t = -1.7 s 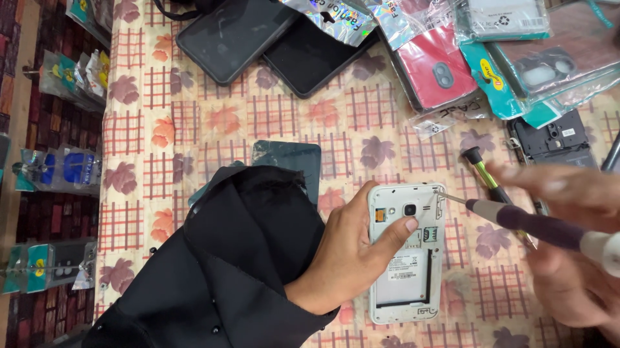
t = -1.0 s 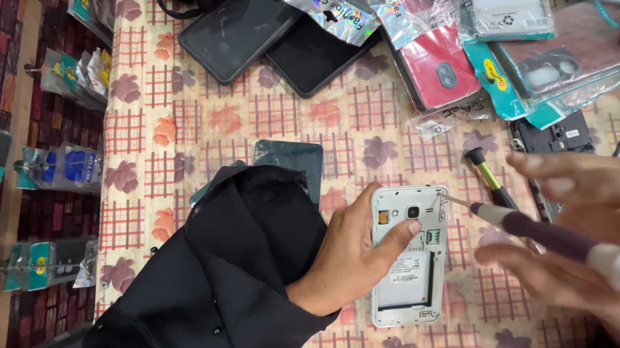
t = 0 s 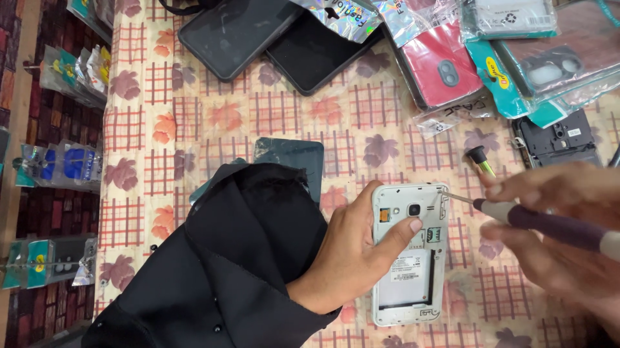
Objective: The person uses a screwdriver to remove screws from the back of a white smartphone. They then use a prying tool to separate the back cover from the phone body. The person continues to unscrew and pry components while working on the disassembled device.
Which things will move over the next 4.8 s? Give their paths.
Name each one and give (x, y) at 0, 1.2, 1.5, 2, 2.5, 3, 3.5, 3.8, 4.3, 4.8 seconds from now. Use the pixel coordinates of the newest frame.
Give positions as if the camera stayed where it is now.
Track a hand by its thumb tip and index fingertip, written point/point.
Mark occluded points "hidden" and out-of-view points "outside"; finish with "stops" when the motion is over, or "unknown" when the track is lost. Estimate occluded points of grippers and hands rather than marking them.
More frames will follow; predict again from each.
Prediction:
purple and white screwdriver: (538, 221) (569, 209) (464, 200) (458, 198) (444, 204) (501, 197) (536, 253) (525, 260) (502, 278) (499, 283)
right hand: (508, 209)/(520, 196) (472, 198)/(480, 175) (455, 205)/(466, 167) (460, 204)/(457, 167) (447, 209)/(441, 169) (486, 223)/(505, 157) (562, 274)/(544, 251) (586, 268)/(529, 262) (490, 291)/(495, 261) (493, 300)/(506, 274)

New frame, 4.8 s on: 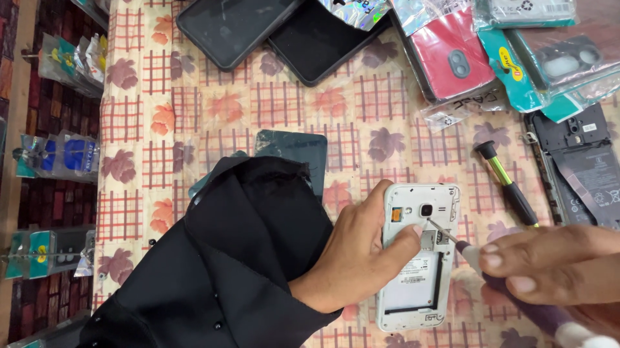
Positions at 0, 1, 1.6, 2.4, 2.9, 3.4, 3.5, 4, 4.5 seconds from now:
purple and white screwdriver: (509, 285) (518, 275) (526, 255) (529, 263) (534, 260) (529, 264) (529, 268) (538, 274) (525, 271)
left hand: (417, 230)/(406, 211) (417, 229)/(408, 207) (414, 229)/(406, 198) (416, 230)/(410, 201) (416, 229)/(409, 203) (416, 230)/(409, 201) (417, 230)/(410, 203) (416, 231)/(408, 202) (415, 229)/(403, 190)
right hand: (502, 301)/(517, 276) (492, 282)/(532, 253) (505, 257)/(532, 249) (499, 268)/(541, 247) (511, 248)/(544, 220) (514, 269)/(523, 267) (509, 271)/(518, 266) (517, 259)/(515, 250) (517, 279)/(523, 262)

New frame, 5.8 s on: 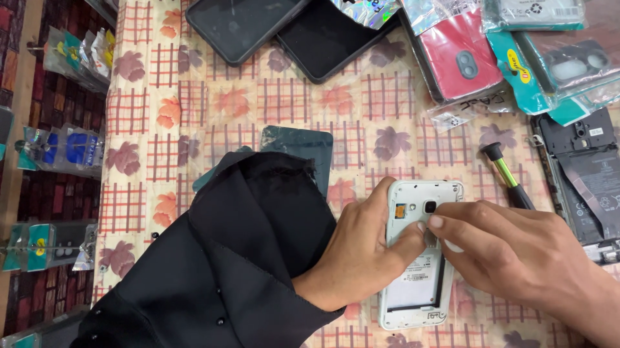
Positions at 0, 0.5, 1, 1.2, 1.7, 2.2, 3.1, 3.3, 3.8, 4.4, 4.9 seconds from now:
white smartphone: (419, 253) (422, 255) (421, 256) (421, 256) (421, 257) (421, 257) (413, 253) (354, 211) (317, 151) (376, 121) (435, 280)
purple and white screwdriver: (455, 244) (520, 237) (564, 240) (556, 232) (601, 260) (508, 211) (532, 210) (533, 206) (528, 206) (593, 181) (573, 168)
left hand: (419, 229)/(404, 183) (421, 232)/(412, 209) (421, 233)/(411, 210) (421, 232)/(411, 207) (421, 232)/(412, 211) (423, 233)/(410, 212) (419, 223)/(406, 182) (363, 196)/(351, 156) (356, 167)/(363, 134) (338, 151)/(355, 113) (428, 263)/(431, 233)
right hand: (446, 242)/(455, 216) (487, 244)/(508, 215) (546, 255)/(594, 222) (549, 259)/(595, 227) (530, 256)/(546, 226) (460, 200)/(497, 170) (489, 195)/(498, 163) (492, 187)/(527, 149) (488, 190)/(526, 159) (569, 188)/(563, 172) (537, 172)/(587, 144)

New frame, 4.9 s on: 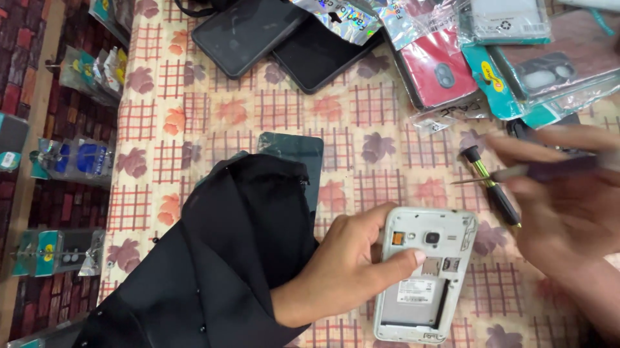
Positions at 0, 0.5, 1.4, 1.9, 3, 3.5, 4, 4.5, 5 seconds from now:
white smartphone: (423, 275) (417, 273) stops
purple and white screwdriver: (547, 170) (543, 270) (480, 226) (465, 226) (446, 212) (454, 238) (430, 250) (432, 251) (506, 223)
left hand: (416, 258)/(420, 231) (414, 251)/(411, 232) (411, 248)/(408, 231) (412, 247)/(409, 228) (407, 241)/(398, 222) (408, 242)/(403, 226) stops
right hand: (516, 174)/(557, 147) (522, 261)/(532, 252) (466, 228)/(459, 190) (456, 238)/(458, 191) (433, 230)/(420, 202) (460, 248)/(440, 215) (443, 259)/(420, 223) (441, 266)/(420, 217) (511, 239)/(511, 210)

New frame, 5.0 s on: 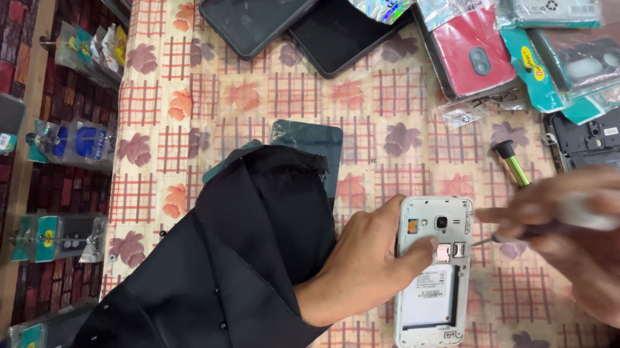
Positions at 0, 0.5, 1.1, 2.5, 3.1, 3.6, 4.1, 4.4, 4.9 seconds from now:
white smartphone: (433, 273) (434, 273) (434, 273) (435, 274) (435, 273) (434, 274) (432, 273) (414, 152) (325, 151)
purple and white screwdriver: (542, 225) (549, 277) (538, 277) (539, 277) (530, 282) (530, 277) (550, 275) (583, 221) (580, 231)
left hand: (430, 245)/(419, 225) (432, 244)/(419, 228) (432, 246)/(421, 229) (433, 246)/(421, 226) (433, 247)/(419, 230) (431, 247)/(419, 229) (431, 242)/(421, 222) (382, 182)/(380, 150) (374, 167)/(364, 136)
right hand: (546, 243)/(551, 212) (566, 287)/(578, 276) (546, 287)/(573, 276) (519, 269)/(529, 257) (523, 288)/(539, 260) (534, 284)/(557, 267) (534, 268)/(546, 256) (556, 230)/(572, 209) (559, 223)/(571, 200)

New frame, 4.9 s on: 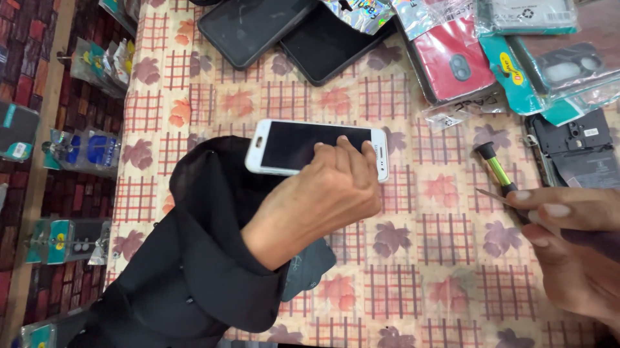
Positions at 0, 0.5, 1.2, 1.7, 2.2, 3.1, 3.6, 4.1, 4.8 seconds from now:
white smartphone: (317, 151) (311, 152) (321, 102) (409, 232) (419, 249) (415, 249) (412, 253) (414, 272) (418, 266)
purple and white screwdriver: (567, 228) (565, 211) (552, 206) (526, 181) (470, 169) hidden hidden (461, 212) (461, 212)
left hand: (363, 166)/(354, 136) (343, 157)/(339, 150) (314, 126)/(308, 92) (406, 208)/(410, 197) (423, 227)/(423, 206) (407, 221)/(399, 203) (402, 220)/(399, 197) (407, 242)/(395, 211) (412, 239)/(393, 216)
right hand: (547, 221)/(557, 198) (546, 214)/(565, 189) (514, 213)/(534, 192) (508, 191)/(559, 131) (472, 187)/(477, 143) (445, 226)/(434, 209) (435, 218)/(442, 210) (368, 157)/(377, 139) (353, 149)/(346, 137)

